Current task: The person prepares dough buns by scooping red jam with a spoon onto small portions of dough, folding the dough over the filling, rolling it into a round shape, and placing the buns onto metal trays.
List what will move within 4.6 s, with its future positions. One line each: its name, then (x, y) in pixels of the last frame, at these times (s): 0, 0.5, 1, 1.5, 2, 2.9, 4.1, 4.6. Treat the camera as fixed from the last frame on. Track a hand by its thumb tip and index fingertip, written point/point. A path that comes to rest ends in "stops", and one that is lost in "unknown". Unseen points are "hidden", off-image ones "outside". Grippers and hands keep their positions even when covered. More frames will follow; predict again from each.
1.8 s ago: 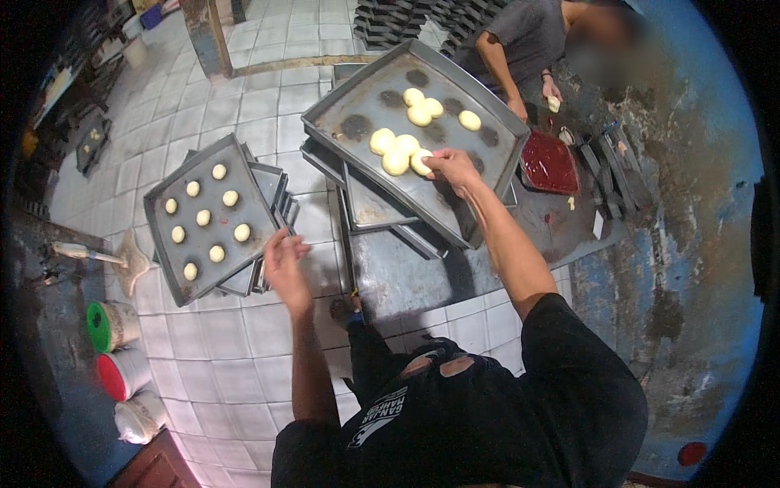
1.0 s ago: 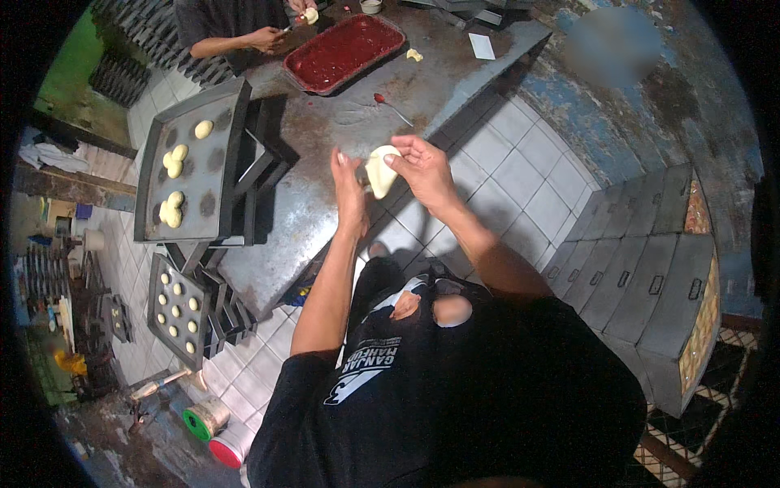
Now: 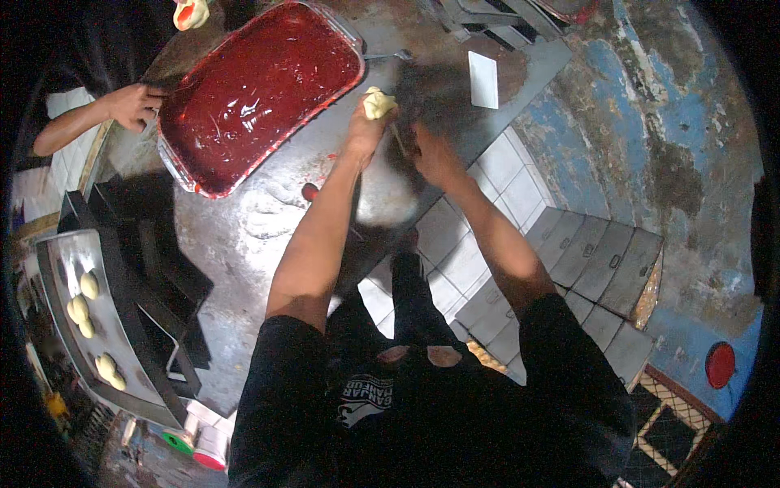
pale dough ball: (378, 104) (335, 237) (276, 286) (207, 234) (242, 193) (391, 287) (346, 398) (180, 436)
metal jam spoon: (317, 198) (317, 198) (293, 163) (248, 166) (294, 194) (319, 198) stops
left hand: (395, 108)/(387, 92) (348, 231)/(327, 226) (293, 276)/(273, 271) (226, 224)/(207, 222) (256, 193)/(234, 190) (407, 259)/(394, 248) (344, 373)/(296, 343) (178, 446)/(147, 406)
right hand: (414, 149)/(417, 126) (398, 223)/(388, 197) (323, 176)/(321, 171) (257, 157)/(258, 161) (331, 207)/(313, 195) (414, 257)/(401, 237) (352, 387)/(301, 377) (184, 430)/(176, 408)

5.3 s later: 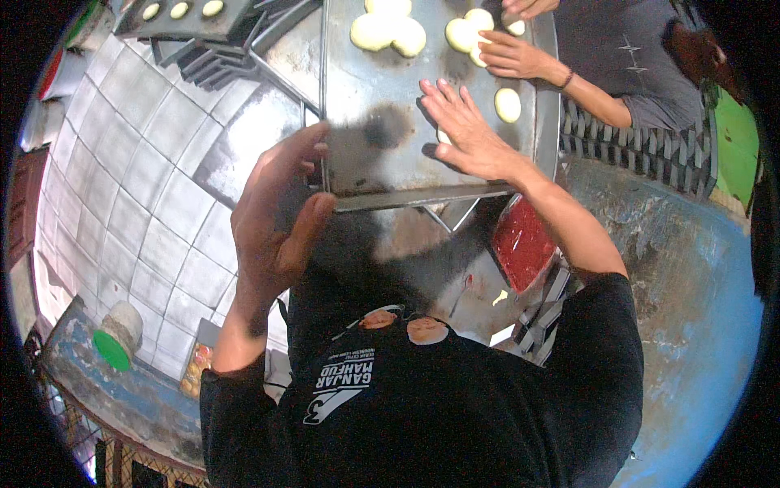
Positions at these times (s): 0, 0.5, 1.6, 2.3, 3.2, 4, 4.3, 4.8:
pale dough ball: (445, 134) (462, 131) stops
pale dough ball: (408, 37) (475, 91) (433, 310) (485, 224) (468, 312) (445, 369) (452, 360) (374, 128)
metal jam spoon: (467, 286) (467, 286) (461, 284) (480, 236) (467, 292) stops
left hand: (333, 195)/(312, 133) (370, 65)/(372, 44) (433, 315)/(442, 297) (483, 232)/(490, 210) (453, 314)/(466, 292) (444, 349)/(443, 324) (450, 358)/(469, 316) (243, 209)/(233, 169)
right hand: (431, 145)/(426, 100) (486, 94)/(497, 81) (448, 296)/(457, 290) (490, 243)/(485, 240) (470, 324)/(486, 309) (456, 380)/(463, 369) (446, 354)/(439, 318) (365, 143)/(363, 94)

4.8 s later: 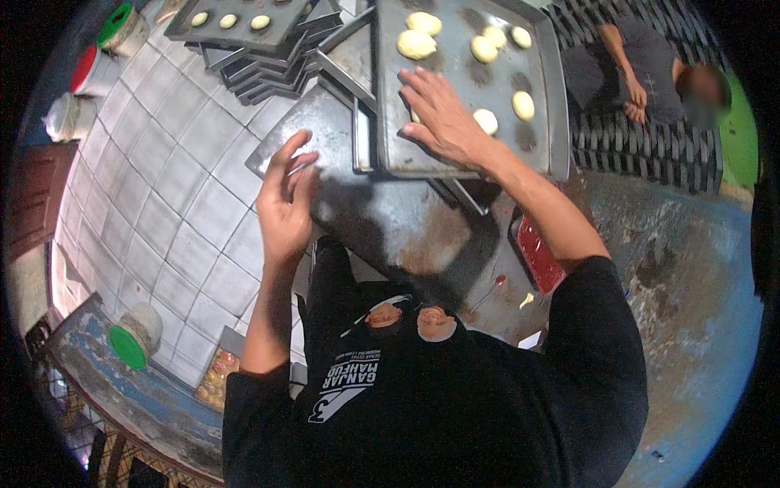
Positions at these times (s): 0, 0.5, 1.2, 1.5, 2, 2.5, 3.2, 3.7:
pale dough ball: (416, 44) (415, 43) (501, 330) (465, 322) (495, 253) (516, 211) (515, 277) (501, 335)
metal jam spoon: (495, 288) (495, 288) (495, 288) (495, 288) (500, 261) (516, 229) (501, 288) (488, 291)
left hand: (310, 166)/(302, 134) (346, 135)/(342, 106) (513, 319)/(501, 324) (448, 322)/(450, 309) (493, 270)/(500, 251) (516, 223)/(522, 206) (507, 287)/(520, 270) (498, 345)/(504, 328)
right hand: (407, 130)/(405, 90) (411, 40)/(429, 39) (495, 337)/(497, 326) (459, 340)/(460, 334) (494, 276)/(493, 273) (523, 234)/(516, 229) (519, 289)/(525, 281) (521, 358)/(536, 347)

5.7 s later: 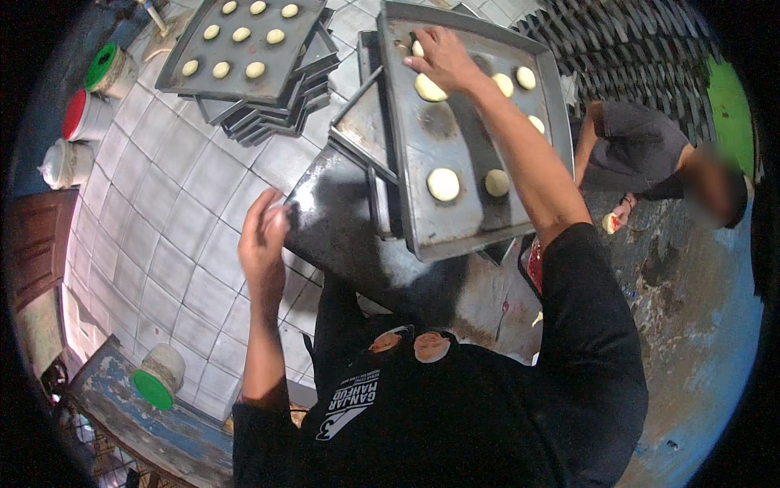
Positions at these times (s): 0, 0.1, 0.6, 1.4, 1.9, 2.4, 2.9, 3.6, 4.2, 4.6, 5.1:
pale dough ball: (430, 87) (430, 87) (433, 95) (507, 383) (515, 320) (527, 261) (546, 275) (521, 359) (524, 395) (522, 413) (515, 419)
metal jam spoon: (502, 318) (502, 318) (502, 318) (502, 318) (489, 300) (511, 269) (522, 281) (503, 306) stops
left hand: (281, 213)/(276, 192) (252, 240)/(247, 222) (352, 209)/(355, 189) (486, 345)/(480, 327) (504, 331)/(514, 305) (520, 271)/(523, 254) (542, 278)/(544, 260) (516, 366)/(522, 344) (534, 396)/(536, 381) (524, 407)/(531, 395) (514, 412)/(530, 390)
right hand: (416, 52)/(423, 26) (409, 52)/(408, 28) (435, 96)/(437, 95) (506, 372)/(511, 363) (486, 323)/(491, 319) (526, 278)/(522, 279) (526, 301)/(531, 294) (526, 371)/(543, 361) (528, 389)/(537, 374) (536, 399)/(553, 390) (528, 407)/(545, 389)

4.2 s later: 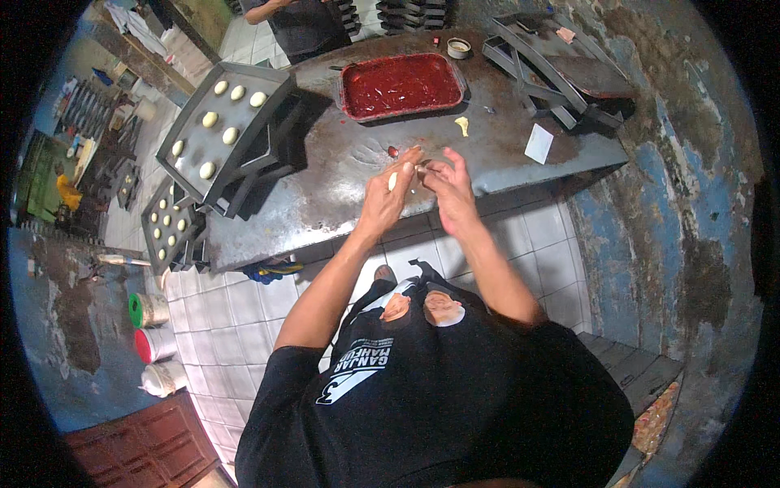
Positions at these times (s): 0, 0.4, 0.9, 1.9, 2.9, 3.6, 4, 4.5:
pale dough ball: (395, 179) (377, 191) (355, 205) (198, 145) (194, 157) stops
pale dough ball: (210, 118) (210, 118) (210, 118) (210, 118) (237, 164) (372, 195) (359, 168) (327, 131)
metal jam spoon: (395, 154) (395, 154) (395, 154) (395, 154) (395, 154) (395, 154) (405, 163) (370, 135)
left hand: (410, 165)/(413, 155) (402, 186)/(406, 170) (376, 203)/(366, 168) (176, 196)/(168, 193) (204, 171)/(213, 163) (371, 211)/(370, 206) (370, 169)/(356, 147) (337, 127)/(328, 117)
right hand: (424, 171)/(442, 151) (432, 165)/(450, 135) (382, 181)/(379, 145) (192, 152)/(198, 144) (218, 170)/(220, 153) (372, 203)/(370, 185) (413, 171)/(416, 167) (374, 132)/(378, 136)

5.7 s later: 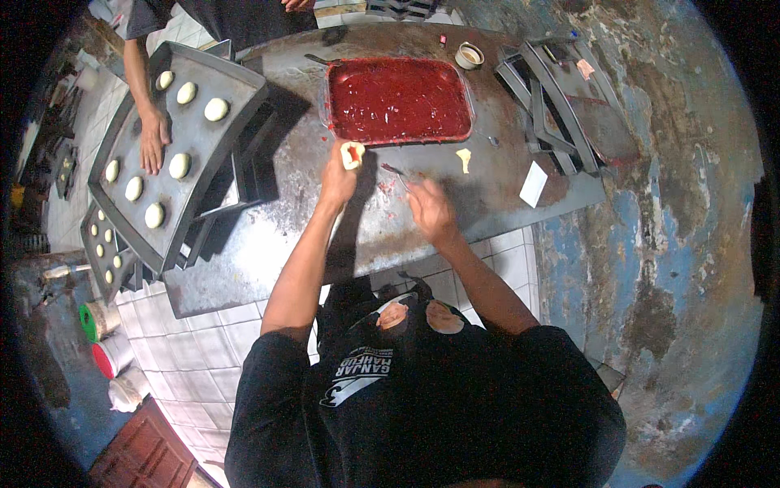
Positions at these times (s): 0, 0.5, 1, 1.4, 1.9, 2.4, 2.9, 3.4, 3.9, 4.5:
pale dough ball: (352, 155) (416, 233) (427, 278) (342, 277) (206, 234) (144, 171) (152, 106) (42, 257) stops
metal jam spoon: (397, 174) (408, 199) (408, 199) (408, 199) (408, 199) (408, 199) (408, 199) (408, 199) (408, 199) hidden
metal baking tray: (168, 146) (168, 146) (168, 146) (168, 146) (168, 146) (168, 146) (168, 146) (162, 148) (90, 223) (115, 231)
left hand: (355, 162)/(348, 140) (442, 248)/(426, 221) (451, 286)/(445, 255) (371, 301)/(344, 250) (160, 252)/(179, 213) (114, 215)/(110, 205) (163, 301)/(161, 291) (160, 242)/(166, 238) (109, 295)/(111, 293) (129, 285)/(137, 283)
right hand: (412, 198)/(414, 181) (463, 240)/(471, 207) (447, 283)/(452, 244) (372, 301)/(356, 256) (180, 252)/(182, 238) (114, 176)/(123, 177) (141, 116)/(153, 96) (155, 202)/(155, 185) (196, 276)/(197, 264) (162, 299)/(166, 299)

